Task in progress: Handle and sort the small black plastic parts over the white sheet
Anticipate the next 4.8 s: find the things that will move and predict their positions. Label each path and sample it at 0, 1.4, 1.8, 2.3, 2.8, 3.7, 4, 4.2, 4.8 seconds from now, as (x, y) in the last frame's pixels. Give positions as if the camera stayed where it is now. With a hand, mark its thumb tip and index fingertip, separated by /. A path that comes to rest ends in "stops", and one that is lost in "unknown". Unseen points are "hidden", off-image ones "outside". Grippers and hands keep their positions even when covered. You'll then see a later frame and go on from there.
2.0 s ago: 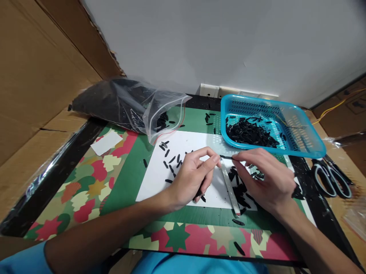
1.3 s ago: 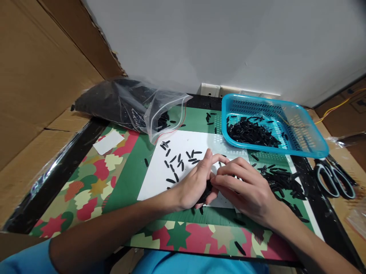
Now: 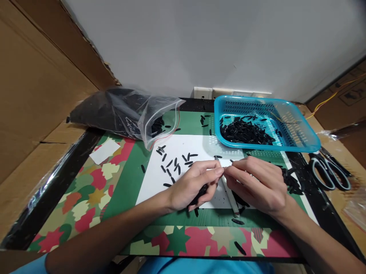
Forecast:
small black plastic part: hidden (222, 165) (221, 164) (221, 163) (221, 164) (221, 164) (226, 158) hidden hidden
left hand: (225, 169)/(217, 183) (216, 162)/(213, 177) (216, 162)/(213, 176) (219, 164)/(216, 173) (218, 161)/(214, 174) (218, 163)/(215, 172) (212, 158)/(216, 174) (208, 154)/(216, 176) (209, 150)/(214, 171)
right hand: (230, 176)/(221, 177) (226, 169)/(228, 168) (227, 167)/(227, 164) (225, 166)/(222, 167) (224, 167)/(220, 167) (225, 168)/(222, 165) (232, 164)/(229, 164) (254, 141)/(252, 139) (203, 198)/(198, 198)

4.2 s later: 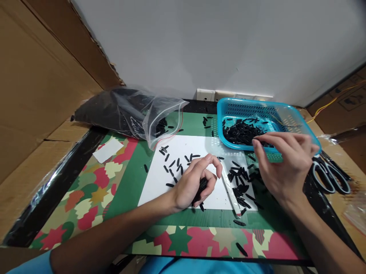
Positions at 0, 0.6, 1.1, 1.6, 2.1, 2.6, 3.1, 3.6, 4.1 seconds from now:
small black plastic part: hidden hidden (223, 167) (222, 166) (221, 165) (220, 165) (219, 165) (232, 155) hidden
left hand: (212, 154)/(219, 176) (213, 151)/(216, 172) (213, 153)/(217, 173) (219, 161)/(213, 180) (217, 160)/(212, 182) (216, 159)/(214, 178) (216, 159)/(212, 178) (216, 160)/(213, 178) (213, 156)/(214, 168)
right hand: (257, 142)/(255, 140) (206, 198)/(201, 198) (228, 170)/(228, 171) (228, 169)/(227, 170) (229, 168)/(226, 169) (229, 167)/(225, 168) (228, 168)/(224, 169) (239, 161)/(236, 161) (217, 186)/(209, 183)

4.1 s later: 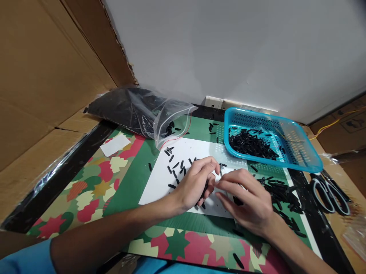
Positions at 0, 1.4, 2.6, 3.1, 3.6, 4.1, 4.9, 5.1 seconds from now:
handful of black plastic parts: (205, 189) (207, 196) hidden hidden hidden hidden (207, 192) (208, 189)
small black plastic part: hidden (230, 179) (227, 170) (226, 171) (224, 172) (224, 171) hidden hidden
left hand: (219, 161)/(219, 174) (228, 169)/(226, 186) (227, 169)/(219, 182) (229, 166)/(219, 184) (228, 165)/(214, 182) (225, 163)/(215, 183) (221, 163)/(223, 177) (220, 162)/(223, 177)
right hand: (221, 191)/(215, 187) (235, 184)/(233, 181) (233, 176)/(229, 167) (232, 174)/(226, 174) (228, 177)/(226, 175) (231, 174)/(227, 176) (211, 198)/(206, 196) (217, 192)/(212, 191)

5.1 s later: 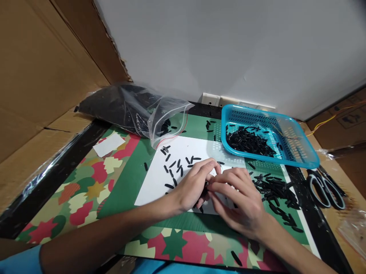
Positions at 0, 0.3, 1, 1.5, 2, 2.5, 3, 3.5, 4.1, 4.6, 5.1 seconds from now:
handful of black plastic parts: (205, 189) (203, 189) (204, 187) (203, 184) (202, 189) (205, 198) (205, 190) (206, 189) (207, 190) (209, 191) hidden
small black plastic part: hidden hidden hidden hidden hidden hidden (223, 168) (223, 167) (224, 169) (228, 169) (229, 174)
left hand: (217, 161)/(221, 175) (221, 165)/(219, 179) (221, 162)/(214, 181) (219, 161)/(211, 178) (217, 156)/(224, 170) (221, 161)/(227, 171) (221, 161)/(220, 178) (221, 162)/(217, 180) (222, 165)/(218, 182) (226, 169)/(227, 183) (224, 176)/(222, 186)
right hand: (214, 191)/(208, 191) (233, 169)/(231, 169) (228, 169)/(228, 178) (226, 172)/(224, 173) (239, 162)/(236, 152) (209, 192)/(208, 197) (228, 169)/(227, 172) (228, 171)/(226, 171) (229, 172)/(227, 174) (235, 175)/(231, 173) (236, 179)/(231, 181)

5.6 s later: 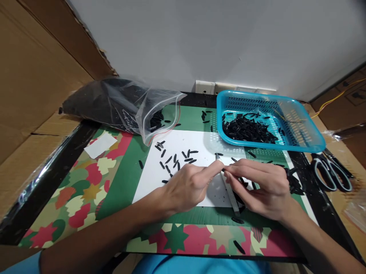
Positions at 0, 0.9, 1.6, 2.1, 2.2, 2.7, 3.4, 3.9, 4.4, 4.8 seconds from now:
small black plastic part: (224, 170) (222, 161) (223, 163) (223, 163) (223, 163) (226, 169) (226, 176) (223, 174) (221, 173) (222, 170)
left hand: (208, 177)/(222, 175) (219, 160)/(214, 177) (221, 161)/(213, 179) (220, 160)/(218, 177) (220, 161)/(217, 177) (222, 164)/(217, 185) (224, 168)/(212, 188) (224, 165)/(213, 184) (232, 180)/(223, 190) (226, 175)/(214, 193)
right hand: (231, 174)/(224, 177) (238, 165)/(232, 169) (232, 169)/(227, 170) (231, 170)/(228, 172) (231, 170)/(228, 172) (231, 173)/(228, 175) (227, 180)/(229, 182) (224, 178)/(227, 180) (222, 176)/(225, 176) (224, 185)/(228, 183)

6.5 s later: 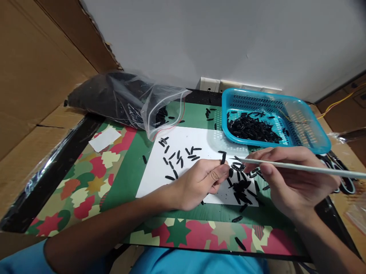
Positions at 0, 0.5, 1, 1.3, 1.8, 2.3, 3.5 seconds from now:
white flat stick tool: (303, 168) (294, 165) (290, 169) (270, 146) (281, 147) (231, 155) (227, 179)
small black plastic part: (224, 158) (224, 159) (222, 159) (230, 169) (226, 163) (228, 164) (231, 165)
left hand: (233, 165)/(217, 185) (234, 165)/(218, 187) (232, 165)/(217, 187) (238, 176)/(218, 197) (236, 169)/(217, 189) (241, 176)/(220, 197) (229, 162)/(222, 184)
right hand: (259, 165)/(265, 163) (251, 165)/(252, 162) (244, 169)/(243, 164) (249, 155)/(250, 162) (258, 151)/(256, 155) (237, 164)/(227, 164) (234, 170)/(231, 171)

